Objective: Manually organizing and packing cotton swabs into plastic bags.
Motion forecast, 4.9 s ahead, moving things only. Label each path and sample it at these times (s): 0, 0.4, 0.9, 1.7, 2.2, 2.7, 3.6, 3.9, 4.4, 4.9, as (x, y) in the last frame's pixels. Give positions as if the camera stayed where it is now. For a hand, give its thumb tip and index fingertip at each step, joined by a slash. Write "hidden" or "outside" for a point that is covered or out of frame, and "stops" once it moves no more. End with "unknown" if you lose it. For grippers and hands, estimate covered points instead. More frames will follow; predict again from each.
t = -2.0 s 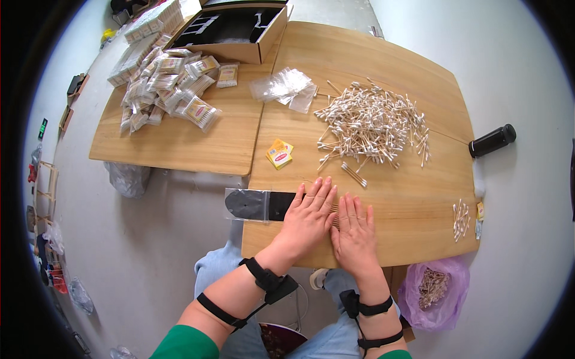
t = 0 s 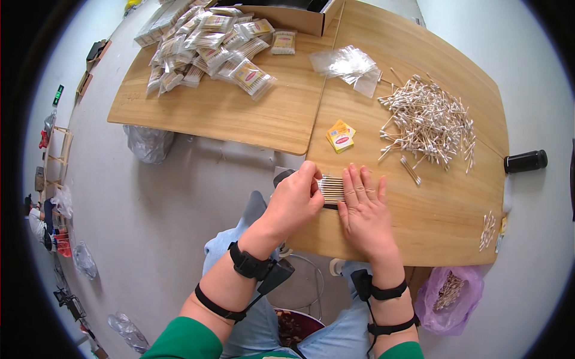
row of cotton swabs: (333, 190) (321, 189) (322, 189) (310, 187) stops
bunch of cotton swabs: (411, 171) (411, 171) (411, 171) (411, 171) (404, 173) (389, 197) (389, 197) (387, 196) (393, 203) (396, 203)
left hand: (318, 188)/(316, 179) (311, 176)/(299, 162) (300, 168)/(286, 158) (292, 159)/(285, 162) (365, 177)/(374, 160) (387, 177)/(392, 153) (382, 183)/(383, 178) (379, 186)/(380, 181) (386, 201)/(384, 196) (392, 194)/(394, 187)
right hand: (341, 204)/(347, 172) (322, 205)/(339, 171) (321, 211)/(352, 173) (333, 200)/(364, 167) (409, 183)/(414, 180) (401, 199)/(405, 191) (415, 190)/(423, 176) (408, 196)/(413, 194) (434, 192)/(436, 193) (419, 187)/(421, 190)

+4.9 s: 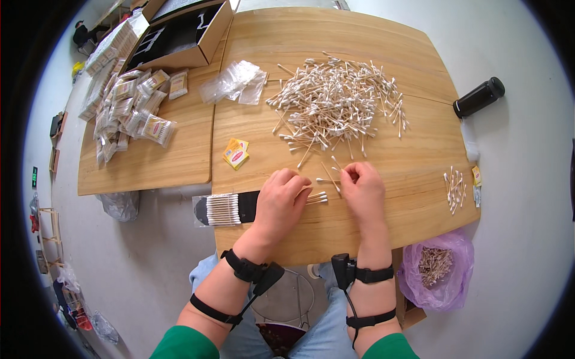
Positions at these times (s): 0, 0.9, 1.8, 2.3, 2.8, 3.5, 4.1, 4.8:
left hand: (308, 191)/(306, 184) (315, 186)/(311, 183) (291, 193)/(288, 192) (289, 201)/(286, 199) (298, 175)/(295, 169) (297, 195)/(296, 192) (309, 170)/(302, 141) (304, 195)/(313, 179)
right hand: (343, 172)/(348, 175) (334, 178)/(341, 177) (375, 189)/(382, 189) (392, 175)/(399, 171) (330, 191)/(333, 189) (319, 163)/(323, 157) (397, 189)/(401, 189) (347, 177)/(346, 172)

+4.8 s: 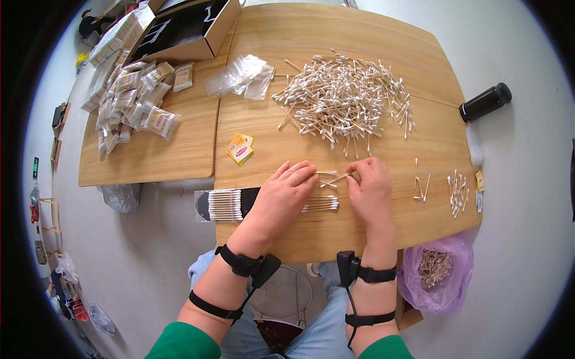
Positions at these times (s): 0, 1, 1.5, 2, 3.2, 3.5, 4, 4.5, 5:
left hand: (308, 193)/(317, 176) (322, 185)/(317, 178) (312, 180)/(309, 178) (306, 176)/(305, 174) (309, 175)/(317, 165) (307, 171)/(314, 163) (311, 173)/(318, 162) (308, 174)/(315, 166) (334, 184)/(339, 167)

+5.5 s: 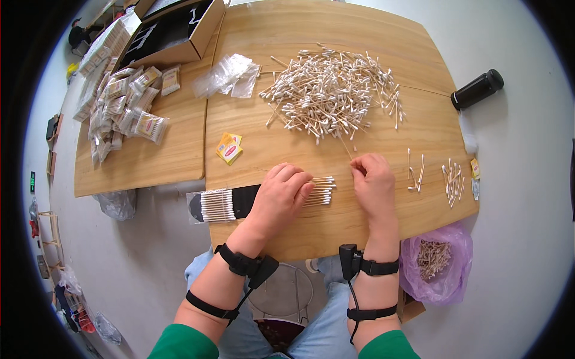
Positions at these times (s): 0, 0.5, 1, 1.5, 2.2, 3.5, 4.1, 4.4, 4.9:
bunch of cotton swabs: (318, 191) (318, 191) (318, 191) (318, 191) (302, 198) (286, 197) stops
yellow label card: (229, 150) (229, 150) (229, 150) (229, 150) (229, 150) (233, 153) (241, 196) (233, 200) (237, 201)
left hand: (311, 185)/(309, 178) (298, 175)/(300, 162) (302, 178)/(305, 165) (300, 174)/(304, 159) (295, 175)/(303, 158) (240, 159)/(231, 165) (188, 164)/(209, 164) (187, 164)/(208, 163) (184, 172)/(190, 181)
right hand: (355, 169)/(355, 162) (357, 172)/(357, 170) (357, 159)/(357, 149) (339, 169)/(335, 165) (332, 178)/(321, 159) (295, 160)/(293, 151) (254, 190)/(252, 187) (247, 195)/(247, 191) (249, 196)/(250, 193)

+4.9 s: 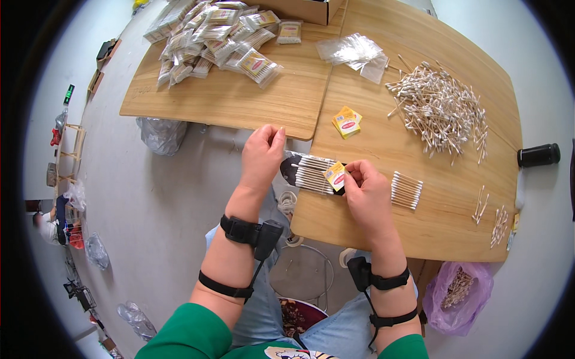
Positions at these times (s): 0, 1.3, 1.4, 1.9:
yellow label card: (336, 176) (324, 177) (322, 175) (318, 176)
left hand: (280, 127)/(280, 138) (299, 164)/(291, 165) (300, 163)/(292, 164) (296, 160)/(292, 164)
right hand: (347, 176)/(347, 172) (334, 174)/(336, 169) stops

